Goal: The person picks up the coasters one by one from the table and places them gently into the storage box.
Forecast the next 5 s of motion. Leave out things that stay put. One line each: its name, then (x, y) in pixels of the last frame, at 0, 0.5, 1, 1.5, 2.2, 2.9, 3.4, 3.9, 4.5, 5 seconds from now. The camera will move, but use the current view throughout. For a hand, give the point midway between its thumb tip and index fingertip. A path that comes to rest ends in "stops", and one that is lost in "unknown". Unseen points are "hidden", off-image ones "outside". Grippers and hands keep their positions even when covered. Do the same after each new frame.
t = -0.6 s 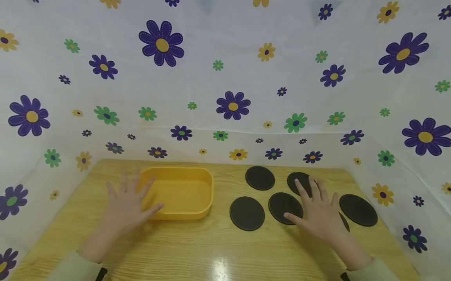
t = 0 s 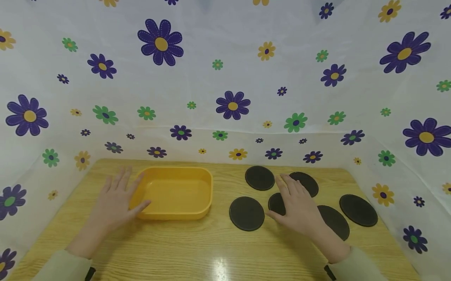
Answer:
black round coaster: (247, 213) (247, 213) (247, 213) (247, 213) (247, 213) (243, 200) (217, 184) (191, 188) (189, 198) (189, 198)
right hand: (271, 192) (252, 198) (239, 205) (238, 210) (237, 211) (233, 197) (210, 185) (184, 190) (181, 196) (181, 193)

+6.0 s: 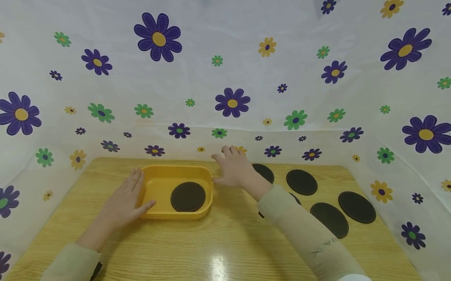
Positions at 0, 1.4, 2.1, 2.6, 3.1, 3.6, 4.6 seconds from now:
black round coaster: (260, 175) (259, 176) (256, 174) (239, 168) (212, 173) (190, 186) (187, 196)
right hand: (214, 166) (247, 172) (245, 173) (228, 168) (204, 172) (182, 185) (178, 192)

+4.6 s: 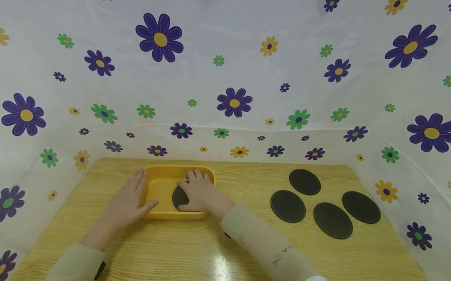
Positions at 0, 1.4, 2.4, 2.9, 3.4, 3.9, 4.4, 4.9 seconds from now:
black round coaster: (305, 182) (305, 182) (305, 182) (305, 182) (305, 181) (304, 180) (299, 176) (286, 171)
right hand: (180, 192) (252, 164) (288, 171) (293, 174) (294, 175) (293, 175) (289, 171) (274, 167)

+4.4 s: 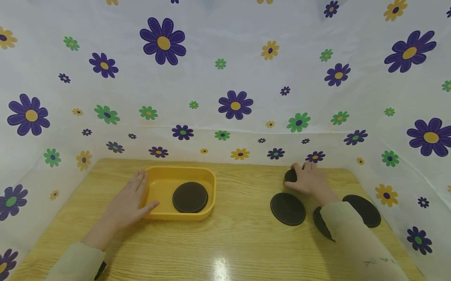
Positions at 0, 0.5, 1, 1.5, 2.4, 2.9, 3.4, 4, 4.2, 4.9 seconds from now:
black round coaster: (300, 179) (286, 173) (267, 172) (244, 173) (203, 184) (191, 192) (190, 197) stops
right hand: (289, 174) (274, 169) (255, 170) (233, 173) (194, 184) (182, 190) (182, 193) (183, 191) (187, 189) (211, 182)

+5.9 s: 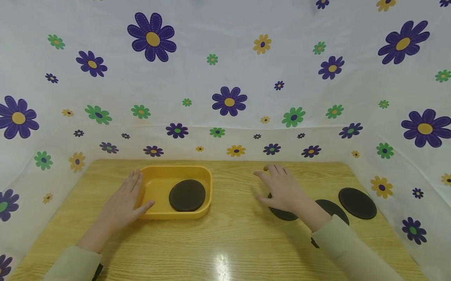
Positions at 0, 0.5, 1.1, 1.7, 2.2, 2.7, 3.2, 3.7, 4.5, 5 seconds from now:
black round coaster: (285, 205) (285, 205) (285, 205) (284, 204) (284, 200) (271, 188) (250, 174) (229, 171) (194, 182) (187, 191)
right hand: (256, 183) (269, 190) (273, 198) (273, 199) (273, 195) (262, 184) (240, 172) (221, 170) (187, 182) (178, 189)

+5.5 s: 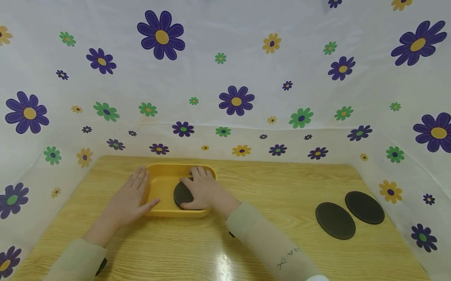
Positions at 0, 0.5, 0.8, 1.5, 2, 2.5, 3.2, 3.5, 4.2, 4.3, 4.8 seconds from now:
right hand: (183, 190) (184, 190) (190, 188) (219, 184) (250, 182) (279, 187) (309, 199) (315, 205) (317, 209) stops

